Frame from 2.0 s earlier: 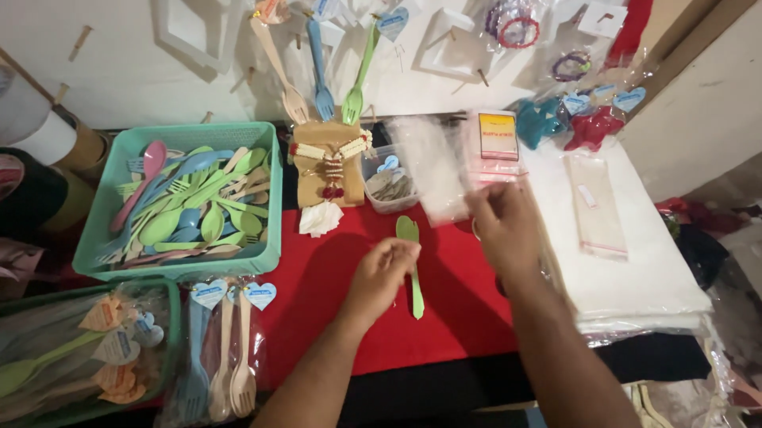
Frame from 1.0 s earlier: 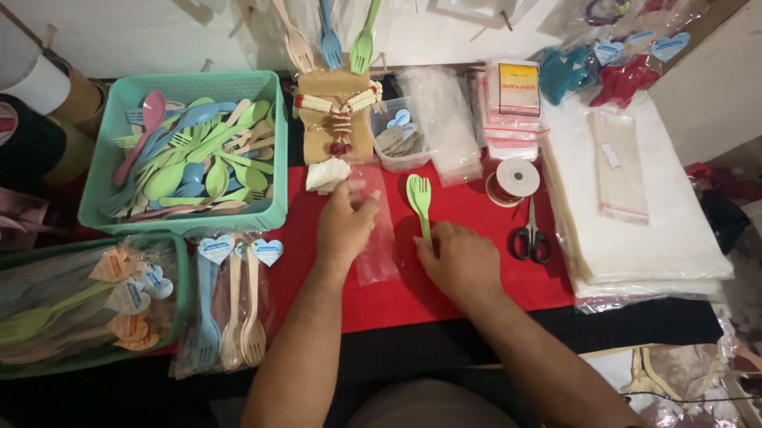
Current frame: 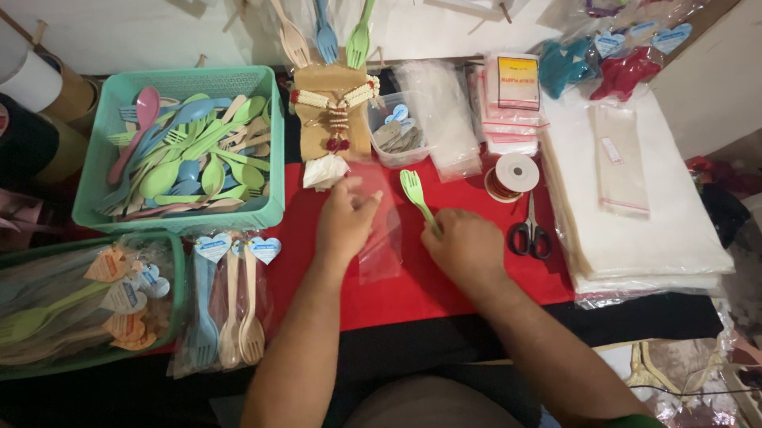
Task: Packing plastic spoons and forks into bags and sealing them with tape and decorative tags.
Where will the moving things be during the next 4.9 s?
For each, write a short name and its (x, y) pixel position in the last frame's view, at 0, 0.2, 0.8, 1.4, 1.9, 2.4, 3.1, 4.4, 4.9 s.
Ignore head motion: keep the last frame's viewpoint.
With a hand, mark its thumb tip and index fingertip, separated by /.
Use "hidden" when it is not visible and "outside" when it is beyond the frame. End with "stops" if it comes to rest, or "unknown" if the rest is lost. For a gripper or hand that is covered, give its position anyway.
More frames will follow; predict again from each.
green plastic fork and spoon pair: (424, 208) (433, 201) (432, 189) (397, 196) (387, 188) (413, 188) (423, 189) (485, 166) (476, 173)
clear plastic bag: (379, 226) (384, 218) (406, 231) (411, 236) (411, 236) (411, 236) (411, 236) (406, 245) (403, 241)
left hand: (377, 192)/(357, 175) (388, 199)/(379, 189) (394, 211)/(387, 198) (392, 184)/(380, 177) (372, 173)/(367, 175) (391, 184)/(387, 178) (403, 192)/(397, 185) (404, 198)/(408, 200) (403, 199)/(404, 187)
right hand: (427, 226)/(444, 229) (437, 218)/(452, 222) (445, 211)/(459, 211) (414, 227)/(425, 218) (426, 206)/(424, 203) (460, 177)/(452, 178) (454, 176)/(463, 165) (512, 165)/(549, 148) (496, 174)/(534, 153)

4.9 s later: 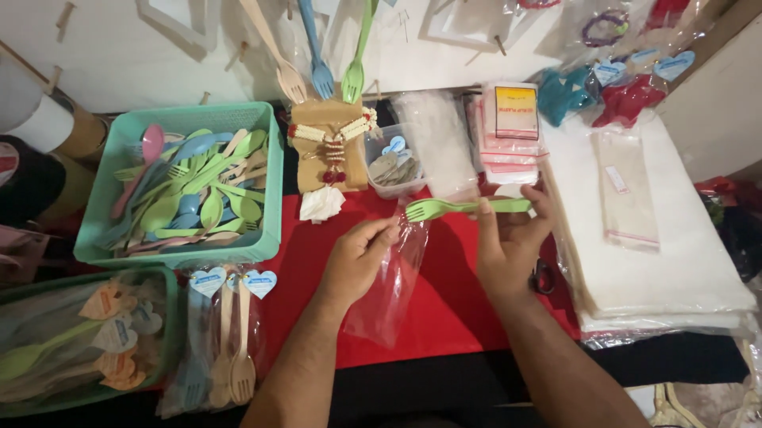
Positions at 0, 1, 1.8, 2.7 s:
green plastic fork and spoon pair: (464, 207) (447, 224) (440, 243) (428, 267)
clear plastic bag: (391, 276) (408, 288) (410, 297) (418, 293)
left hand: (393, 232)/(395, 219) (413, 262)/(416, 245) (428, 267)/(431, 270) (431, 260)/(440, 260)
right hand: (484, 208)/(522, 187) (461, 211)/(480, 174) (453, 219)/(455, 189) (474, 197)/(445, 203)

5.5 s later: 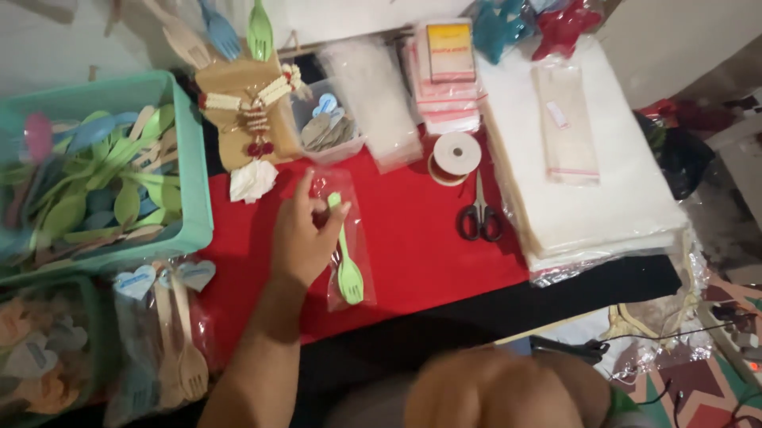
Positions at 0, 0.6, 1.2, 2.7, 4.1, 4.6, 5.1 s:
green plastic fork and spoon pair: (344, 250) (327, 263) stops
clear plastic bag: (342, 240) (326, 254) stops
black-handled scissors: (480, 213) (481, 223) (463, 251) (393, 235) (466, 226) (464, 230) (462, 235)
spool of gold twist tie: (454, 158) (454, 158) (454, 158) (454, 158) (454, 158) (421, 175) (445, 159)
gold twist tie piece: hidden hidden hidden (364, 212) (335, 212) (337, 204) (338, 196)
left hand: (346, 210)/(315, 174) (464, 203)/(446, 205) (407, 227)/(397, 221) (349, 225)/(336, 217) (341, 214)/(332, 211) (330, 213)/(320, 210) (324, 217)/(318, 207)
right hand: (460, 427)/outside (465, 244)/(479, 241) (465, 277)/(466, 251) (389, 239)/(382, 242) (457, 243)/(474, 231) (411, 213)/(411, 182) (348, 203)/(351, 207)

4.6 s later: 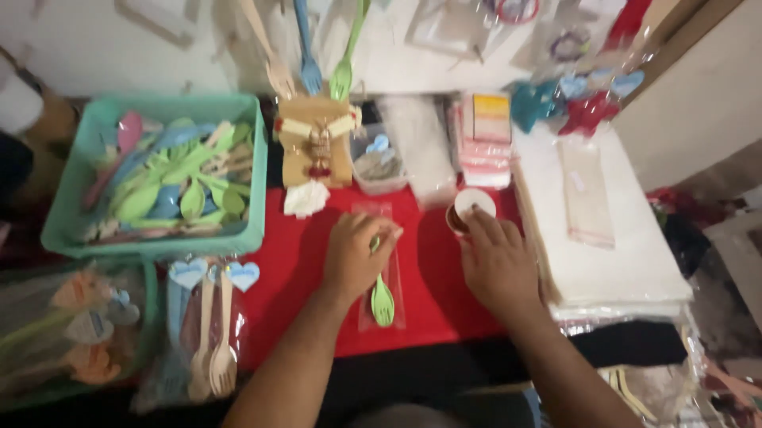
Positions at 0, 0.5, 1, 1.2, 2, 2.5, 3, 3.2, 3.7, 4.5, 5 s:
spool of gold twist tie: (472, 210) (492, 201) stops
gold twist tie piece: (401, 224) (403, 218) (412, 212) (413, 207) (408, 215) (401, 219) (393, 228) (389, 229) (388, 230) (390, 228) (400, 218)
orange heart-shaped tag: hidden hidden hidden hidden hidden (377, 204) (379, 221) (382, 223) (385, 226) (386, 235) (390, 241)
left hand: (398, 230)/(390, 226) (391, 234)/(389, 223) (397, 230)/(392, 221) (391, 183)/(382, 177) (380, 153)/(376, 154) (370, 192)/(381, 185) (374, 228)/(381, 223) (378, 231)/(385, 224) (380, 236)/(385, 227) (388, 245)/(390, 221) (392, 249)/(395, 219)
right hand: (467, 239)/(471, 212) (410, 226)/(408, 230) (405, 218)/(404, 224) (406, 216)/(407, 222) (401, 220)/(403, 228) (401, 223)/(404, 228) (400, 244)/(403, 235) (395, 249)/(397, 240) (391, 249)/(394, 240) (392, 241)/(396, 232) (397, 236)/(402, 229)

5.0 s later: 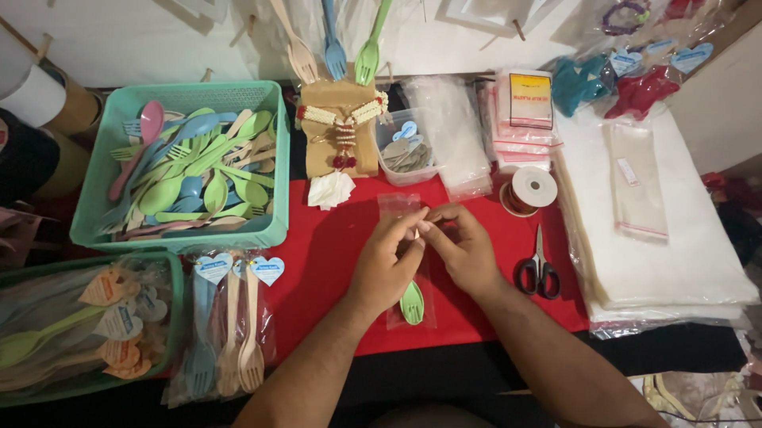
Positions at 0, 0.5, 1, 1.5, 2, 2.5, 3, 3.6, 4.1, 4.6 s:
green plastic fork and spoon pair: (411, 292) (411, 292) (410, 267) (418, 274) (419, 279) (418, 280) (420, 284) (421, 282) (418, 283) (411, 283)
clear plastic bag: (410, 273) (410, 273) (410, 253) (417, 261) (419, 265) (418, 267) (418, 270) (420, 268) (417, 269) (412, 271)
gold twist tie piece: (429, 209) (438, 199) (446, 191) (433, 209) (425, 217) (420, 220) stops
orange heart-shaped tag: (418, 234) (444, 225) (458, 219) (454, 219) (444, 228) (440, 236) (447, 225) (451, 222) (451, 224) (438, 232)
left hand: (421, 243)/(425, 211) (417, 239)/(383, 224) (409, 223)/(406, 213) (414, 222)/(416, 222) (418, 224)/(422, 222) (418, 229)/(420, 227) (421, 232)/(420, 233) (410, 227)/(410, 218) stops
right hand: (426, 228)/(431, 221) (442, 208)/(441, 208) (460, 200)/(455, 194) (449, 209)/(445, 202) (438, 216)/(436, 218) (437, 218)/(430, 226) (435, 222)/(431, 224) stops

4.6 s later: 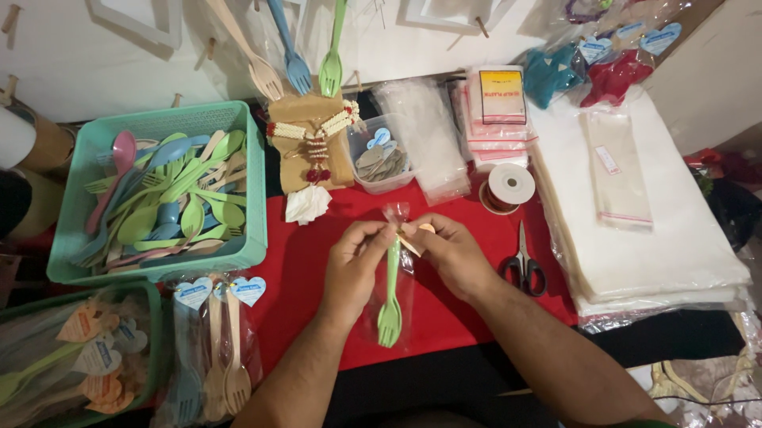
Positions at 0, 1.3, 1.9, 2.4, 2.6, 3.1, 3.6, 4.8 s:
green plastic fork and spoon pair: (391, 292) (383, 294) (380, 300) (378, 301) (378, 299) (383, 298) (384, 296) (376, 296)
orange heart-shaped tag: (417, 238) (402, 238) (398, 250) (396, 259) (393, 259) (408, 261) (414, 259) (406, 262)
right hand: (411, 233)/(409, 235) (407, 244)/(400, 236) (412, 236)/(394, 234) (420, 236)/(407, 231) (418, 234)/(393, 234) (416, 233)/(403, 238) (421, 234)/(419, 232) (413, 242)/(414, 237)

